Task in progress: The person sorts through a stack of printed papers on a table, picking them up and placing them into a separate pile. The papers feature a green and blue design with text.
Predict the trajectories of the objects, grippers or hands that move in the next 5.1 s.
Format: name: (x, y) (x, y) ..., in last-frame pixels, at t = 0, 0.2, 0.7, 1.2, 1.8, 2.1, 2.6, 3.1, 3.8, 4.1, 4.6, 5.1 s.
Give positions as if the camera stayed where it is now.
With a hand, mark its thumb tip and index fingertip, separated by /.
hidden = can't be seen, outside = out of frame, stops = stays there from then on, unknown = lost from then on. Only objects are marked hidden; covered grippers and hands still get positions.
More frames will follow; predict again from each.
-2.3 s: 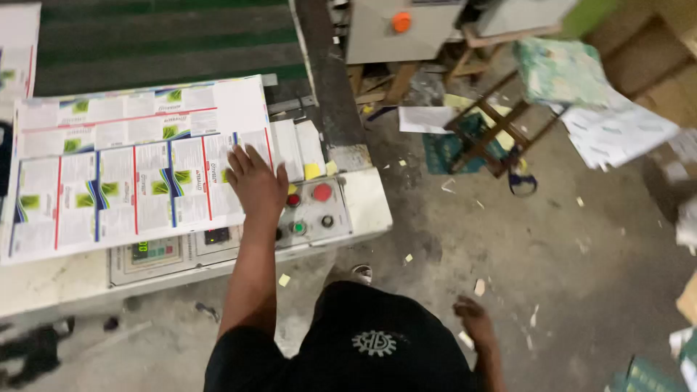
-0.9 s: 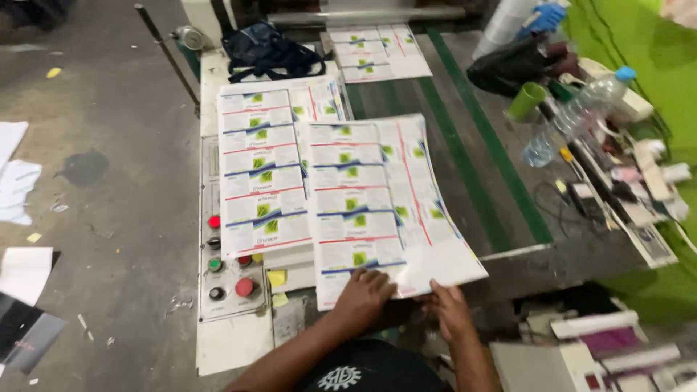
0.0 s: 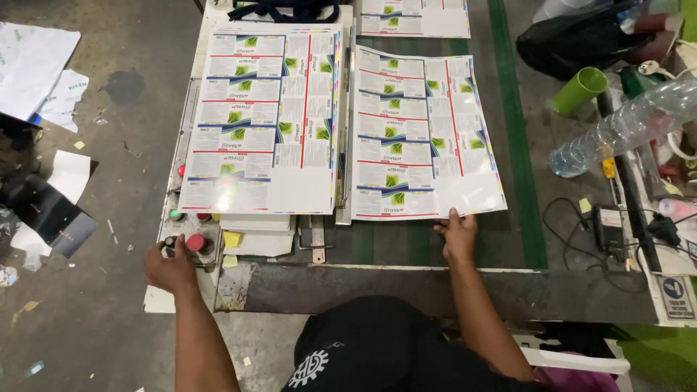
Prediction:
printed label sheet: (423, 133) (431, 132) (440, 122) (467, 70) stops
printed label sheet: (265, 118) (265, 118) (265, 118) (265, 118) (265, 118) (265, 118) (265, 118) (265, 118) (265, 118) (265, 118) (287, 138) (347, 170)
left hand: (180, 239)/(164, 246) (180, 239)/(165, 245) (178, 242)/(165, 244) (171, 238)/(160, 242) (176, 237)/(164, 237) (179, 236)/(165, 237) (179, 237)/(166, 240) (178, 237)/(163, 240) (175, 232)/(145, 238) (263, 209)/(248, 196) (305, 229)/(310, 215) (387, 269)/(385, 245)
right hand: (452, 210)/(454, 202) (452, 202)/(453, 196) (452, 184)/(454, 177) (448, 218)/(452, 209) (440, 233)/(443, 221) (440, 236)/(442, 224) (434, 240)/(436, 228) (436, 241)/(435, 231) (436, 241)/(434, 231) (432, 240)/(431, 231) (410, 250)/(406, 238) (402, 249)/(397, 243)

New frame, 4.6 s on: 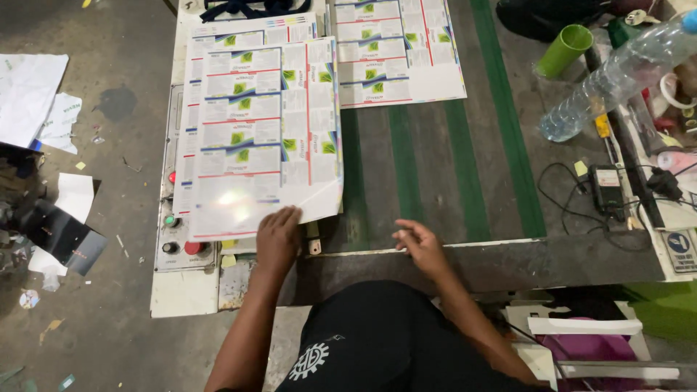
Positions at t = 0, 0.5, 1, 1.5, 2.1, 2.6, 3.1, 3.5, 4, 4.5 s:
printed label sheet: (269, 138) (327, 161) (402, 170) (414, 164) (387, 53) stops
printed label sheet: (223, 38) (223, 38) (223, 38) (252, 127) (254, 139) (305, 163) (363, 169) (410, 169) (415, 174) (416, 174)
left hand: (295, 226)/(298, 211) (378, 255)/(373, 231) (300, 219)/(275, 191) (282, 213)/(281, 205) (284, 224)/(283, 210) (358, 248)/(354, 232) (158, 251)/(143, 253) (174, 252)/(159, 261) stops
right hand: (404, 233)/(399, 222) (396, 233)/(391, 228) (469, 243)/(469, 235) (473, 242)/(473, 234) (462, 235)/(460, 229) (378, 236)/(374, 230) (448, 236)/(447, 229) (481, 251)/(480, 245) (485, 255)/(484, 248) (483, 256)/(484, 249)

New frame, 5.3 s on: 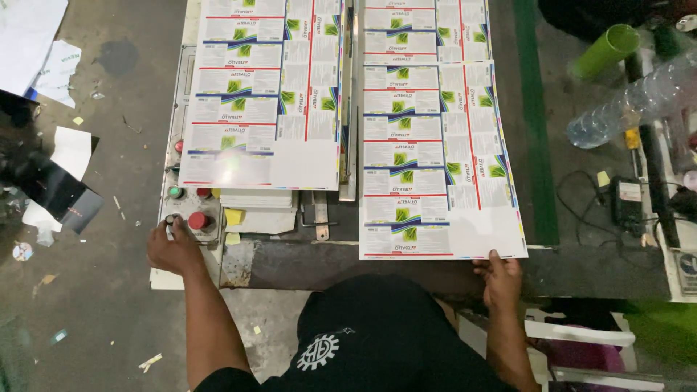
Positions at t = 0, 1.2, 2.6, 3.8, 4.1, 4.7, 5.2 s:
printed label sheet: (438, 160) (439, 157) (455, 11) stops
printed label sheet: (267, 93) (267, 93) (334, 146) (444, 162) (446, 163) (441, 165) (437, 167)
printed label sheet: hidden hidden (236, 83) (268, 100) (274, 109) (281, 114) (284, 117)
left hand: (177, 221)/(165, 224) (305, 192)/(279, 157) (390, 241)/(389, 221) (288, 184)/(288, 173) (289, 177)/(287, 167) (295, 178)/(291, 171) (297, 177)/(294, 172)
right hand: (493, 252)/(493, 244) (488, 249)/(487, 245) (400, 227)/(397, 216) (501, 253)/(501, 246) (499, 255)/(501, 247) (495, 257)/(494, 250) (492, 258)/(494, 248)

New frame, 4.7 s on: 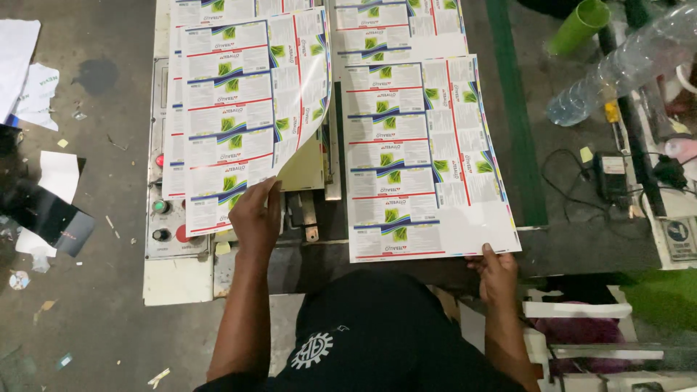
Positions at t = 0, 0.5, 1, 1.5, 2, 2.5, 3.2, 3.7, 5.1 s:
printed label sheet: (426, 159) (422, 160) (413, 137) (378, 15) stops
printed label sheet: (257, 122) (260, 124) (253, 126) (275, 129) (283, 145) (387, 142) (414, 158) (415, 158) (405, 115)
printed label sheet: (223, 13) (223, 13) (223, 13) (223, 13) (223, 13) (223, 13) (223, 13) (223, 13) (235, 98)
left hand: (277, 185)/(273, 178) (279, 184)/(276, 179) (278, 187)/(274, 182) (332, 207)/(334, 189) (270, 204)/(258, 194) (166, 232)/(146, 240) (163, 232)/(148, 238) (163, 234)/(151, 237) (285, 188)/(285, 178)
right hand: (486, 246)/(485, 238) (484, 246)/(485, 236) (475, 210)/(472, 207) (418, 225)/(414, 211) (406, 206)/(405, 198) (475, 230)/(476, 219) (481, 245)/(478, 238) (482, 244)/(481, 237) (472, 192)/(470, 194)

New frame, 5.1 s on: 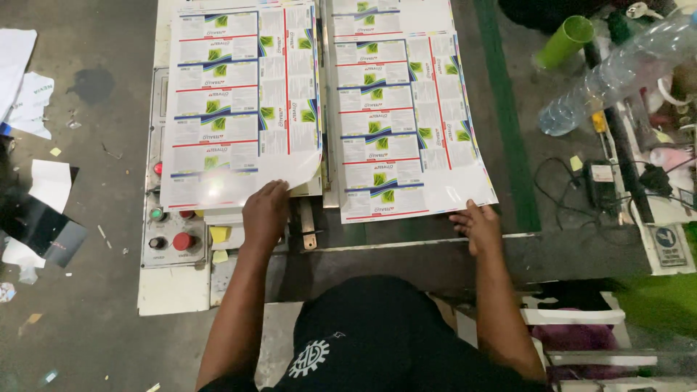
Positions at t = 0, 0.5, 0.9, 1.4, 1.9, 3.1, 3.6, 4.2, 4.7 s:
printed label sheet: (409, 125) outside stops
printed label sheet: (246, 107) (307, 141) (332, 152) (407, 154) (411, 167) (354, 7) stops
printed label sheet: hidden (222, 99) (222, 99) (222, 99) (237, 111) (234, 129) (316, 153) (402, 154) (422, 171)
printed label sheet: hidden hidden hidden hidden hidden (183, 106) (183, 106) (183, 106) (209, 111)
left hand: (287, 195)/(287, 185) (369, 218)/(368, 209) (348, 218)/(347, 200) (292, 207)/(272, 178) (274, 183)/(273, 174) (294, 195)/(292, 183) (387, 240)/(385, 218) (305, 198)/(280, 167) (276, 176)/(275, 167)
right hand: (470, 201)/(467, 203) (394, 232)/(388, 217) (419, 223)/(413, 220) (476, 236)/(474, 230) (484, 252)/(483, 246) (472, 226)/(472, 216) (398, 219)/(391, 219) (475, 227)/(471, 223) (488, 249)/(487, 245)

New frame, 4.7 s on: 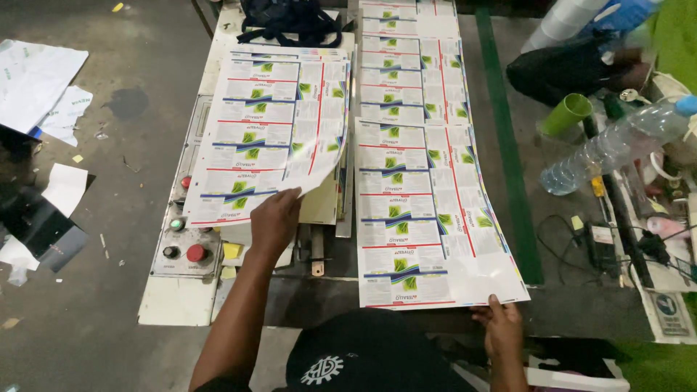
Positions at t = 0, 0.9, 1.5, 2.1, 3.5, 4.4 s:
printed label sheet: (433, 212) (440, 213) (432, 181) (435, 71) stops
printed label sheet: (272, 137) (290, 147) (289, 154) (347, 192) (433, 206) (427, 204)
printed label sheet: hidden (273, 59) (273, 59) (273, 59) (289, 144) (285, 143)
left hand: (300, 201)/(300, 193) (316, 211)/(315, 203) (321, 213)/(319, 206) (402, 272)/(401, 254) (322, 211)/(323, 202) (320, 224)/(319, 215)
right hand: (492, 296)/(490, 291) (487, 300)/(486, 294) (474, 256)/(470, 257) (410, 269)/(402, 268) (487, 295)/(486, 288) (482, 290)/(480, 283)

